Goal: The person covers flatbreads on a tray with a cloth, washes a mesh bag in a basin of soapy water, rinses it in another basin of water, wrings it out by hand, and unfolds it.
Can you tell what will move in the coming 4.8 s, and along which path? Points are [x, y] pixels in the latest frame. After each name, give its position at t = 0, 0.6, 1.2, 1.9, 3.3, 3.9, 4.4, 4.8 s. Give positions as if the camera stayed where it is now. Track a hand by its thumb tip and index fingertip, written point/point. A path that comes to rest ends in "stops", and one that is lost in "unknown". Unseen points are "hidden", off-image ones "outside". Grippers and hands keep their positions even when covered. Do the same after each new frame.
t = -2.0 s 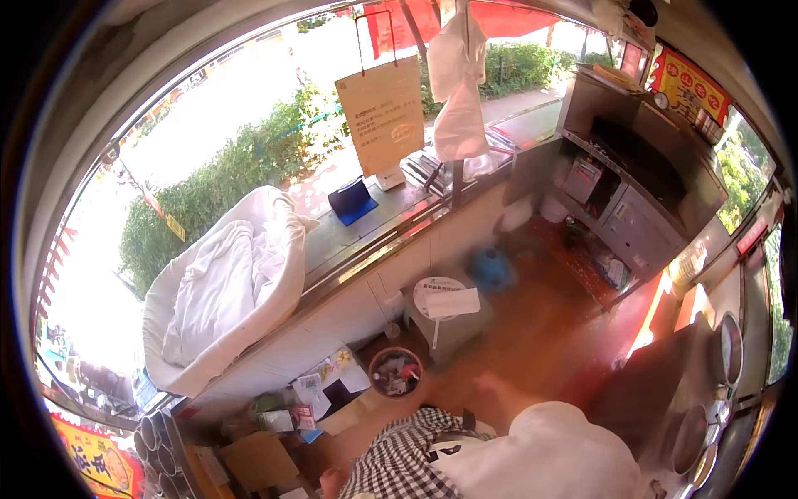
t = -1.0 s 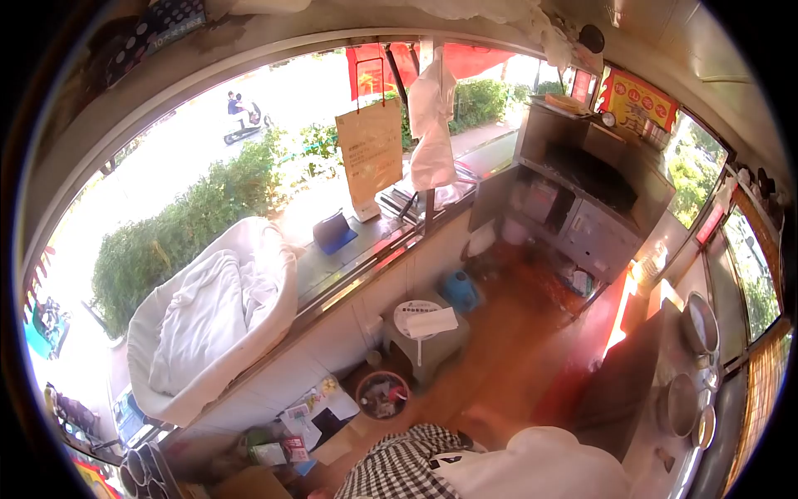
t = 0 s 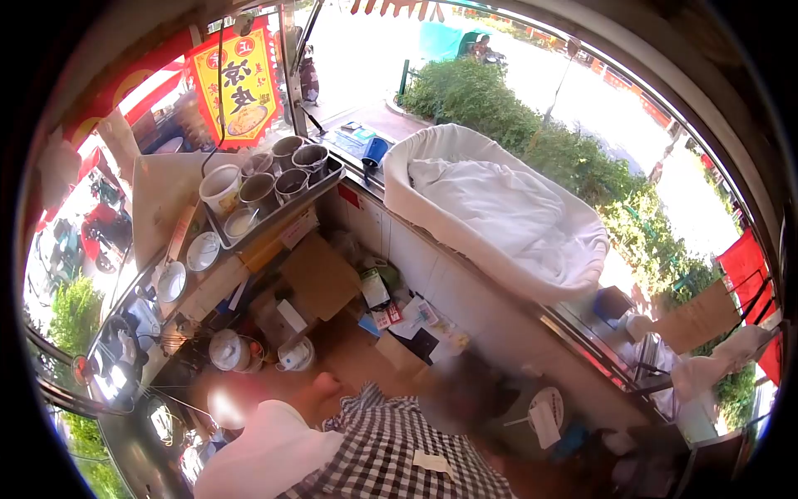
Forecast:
left hand: [342, 386]/[341, 384] [343, 389]/[341, 389] [350, 385]/[349, 384] [351, 390]/[348, 389] [356, 389]/[354, 388] [354, 388]/[350, 387] [344, 381]/[342, 381] [361, 380]/[358, 378]
right hand: [482, 452]/[478, 454] [482, 449]/[479, 452] [489, 462]/[484, 463] [475, 457]/[469, 461] [477, 466]/[475, 465] [474, 464]/[469, 466] [442, 482]/[436, 484] [443, 497]/outside

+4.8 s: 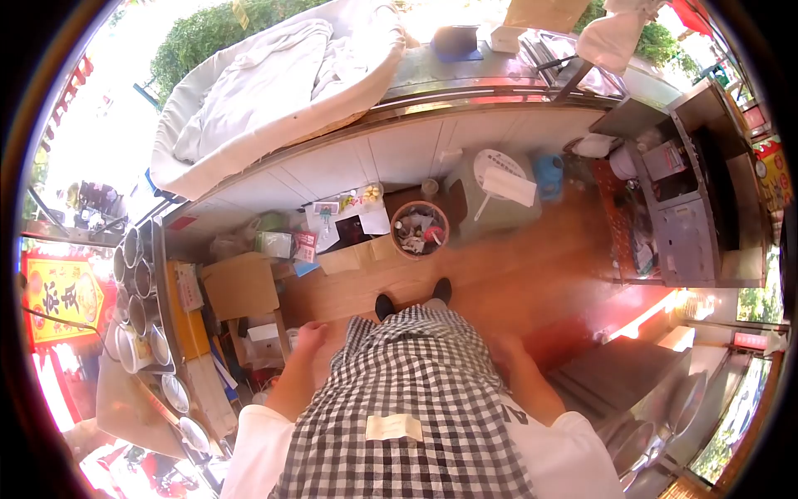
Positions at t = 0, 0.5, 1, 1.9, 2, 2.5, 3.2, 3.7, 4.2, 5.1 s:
left hand: [324, 326]/[324, 325] [365, 305]/[364, 302] [367, 283]/[362, 283] [381, 245]/[377, 242] [394, 241]/[388, 235] [450, 240]/[445, 235] [514, 228]/[514, 228] [621, 156]/[618, 157] [606, 148]/[604, 152] [663, 136]/[659, 136]
right hand: [492, 333]/[491, 338] [514, 301]/[512, 307] [524, 305]/[519, 312] [497, 363]/[492, 365] [502, 355]/[498, 358] [554, 345]/[547, 346] [587, 346]/[584, 347] [642, 276]/[640, 275] [743, 189]/[743, 190] [752, 126]/[752, 129]

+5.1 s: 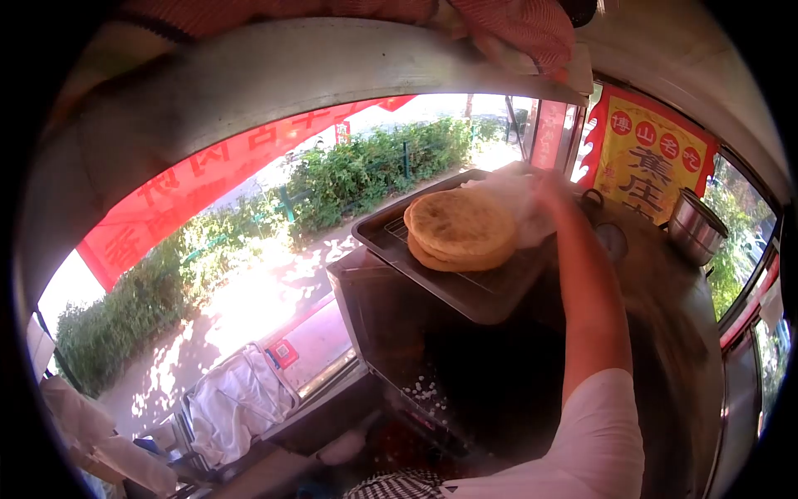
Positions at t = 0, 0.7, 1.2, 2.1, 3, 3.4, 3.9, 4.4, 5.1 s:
white cloth: [514, 203] [503, 186] [501, 185] [502, 216] [406, 224] [423, 250] [454, 244] [466, 235] [461, 242]
left hand: [352, 440]/[352, 439] [302, 474]/[298, 468] [318, 466]/[312, 459] [322, 407]/[320, 394] [314, 441]/[309, 428] [316, 436]/[311, 422] [327, 442]/[320, 429] [323, 451]/[316, 440] [339, 449]/[333, 436]
right hand: [529, 179]/[537, 179] [518, 136]/[523, 132] [483, 190]/[485, 185] [499, 177]/[511, 179] [451, 234]/[447, 206] [477, 247]/[464, 235] [485, 189]/[491, 186] [490, 160]/[498, 158] [436, 246]/[446, 236]

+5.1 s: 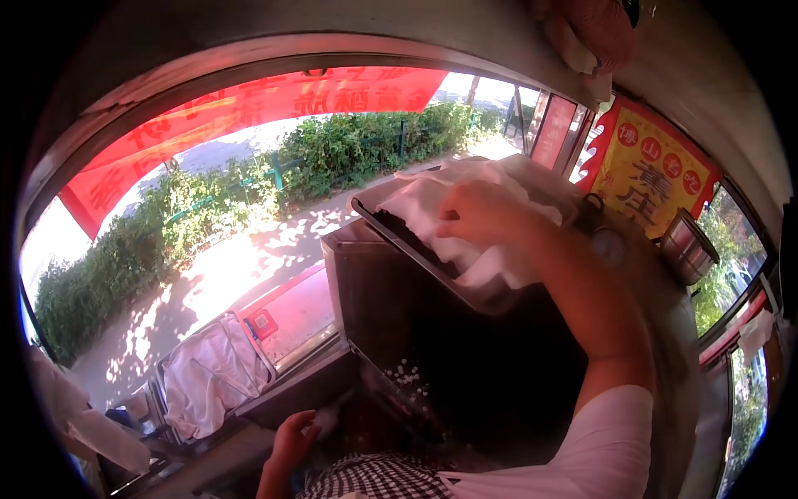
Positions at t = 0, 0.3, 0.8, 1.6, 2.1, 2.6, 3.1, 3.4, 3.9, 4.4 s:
white cloth: [471, 227] [441, 224] [453, 226] [461, 221] [452, 226] [461, 227] [461, 220] [430, 229] [382, 269] [382, 269]
left hand: [318, 430]/[312, 417] [306, 442]/[299, 428] [294, 448]/[288, 435] [295, 449]/[288, 437] [299, 449]/[293, 440] [304, 446]/[298, 434] [296, 456]/[291, 444] [286, 467]/[280, 455] [269, 490]/[263, 477] outside
right hand: [446, 228]/[455, 219] [421, 232]/[420, 224] [495, 196]/[502, 187] [519, 183]/[520, 186] [479, 170]/[478, 163] [537, 209]/[534, 210] [531, 181]/[531, 178] [470, 242]/[469, 233] [411, 305]/[416, 285] [294, 464]/[294, 459]

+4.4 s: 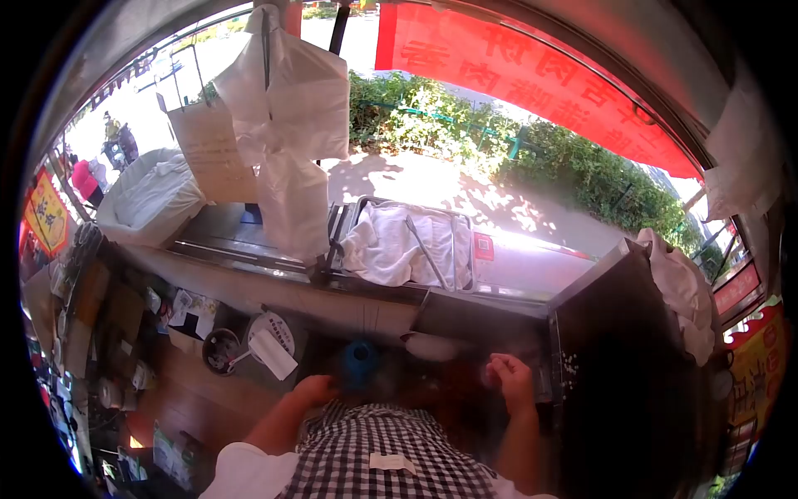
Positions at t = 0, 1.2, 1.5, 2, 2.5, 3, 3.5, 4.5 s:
left hand: [337, 393]/[333, 385] [282, 478]/[281, 477] [253, 492]/[256, 492] outside [199, 486]/[202, 487] [220, 492]/[223, 493] [135, 460]/[139, 461] [108, 420]/[112, 424]
right hand: [499, 360]/[494, 357] [412, 423]/[411, 425] [369, 449]/[371, 450] [310, 428]/[312, 430] [247, 381]/[250, 382] [206, 350]/[209, 352] [159, 371]/[163, 373] [118, 314]/[120, 316]

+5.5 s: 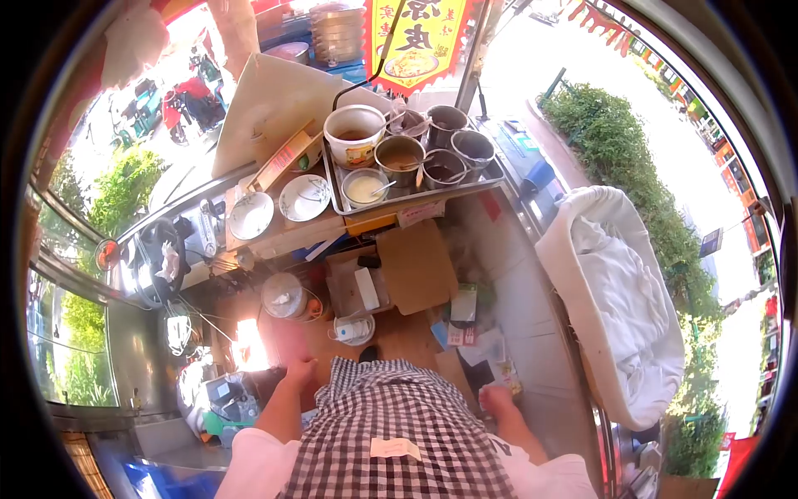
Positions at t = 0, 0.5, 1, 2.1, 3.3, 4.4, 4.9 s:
left hand: [317, 362]/[316, 363] [305, 337]/[302, 336] [337, 319]/[337, 322] [354, 322]/[351, 322] [366, 295]/[361, 297] [346, 348]/[343, 349] [334, 371]/[331, 372]
right hand: [483, 387]/[481, 390] [452, 410]/[450, 411] [473, 399]/[471, 399] [499, 377]/[499, 379] [490, 376]/[489, 378] [498, 383]/[497, 385] [490, 373]/[488, 374]

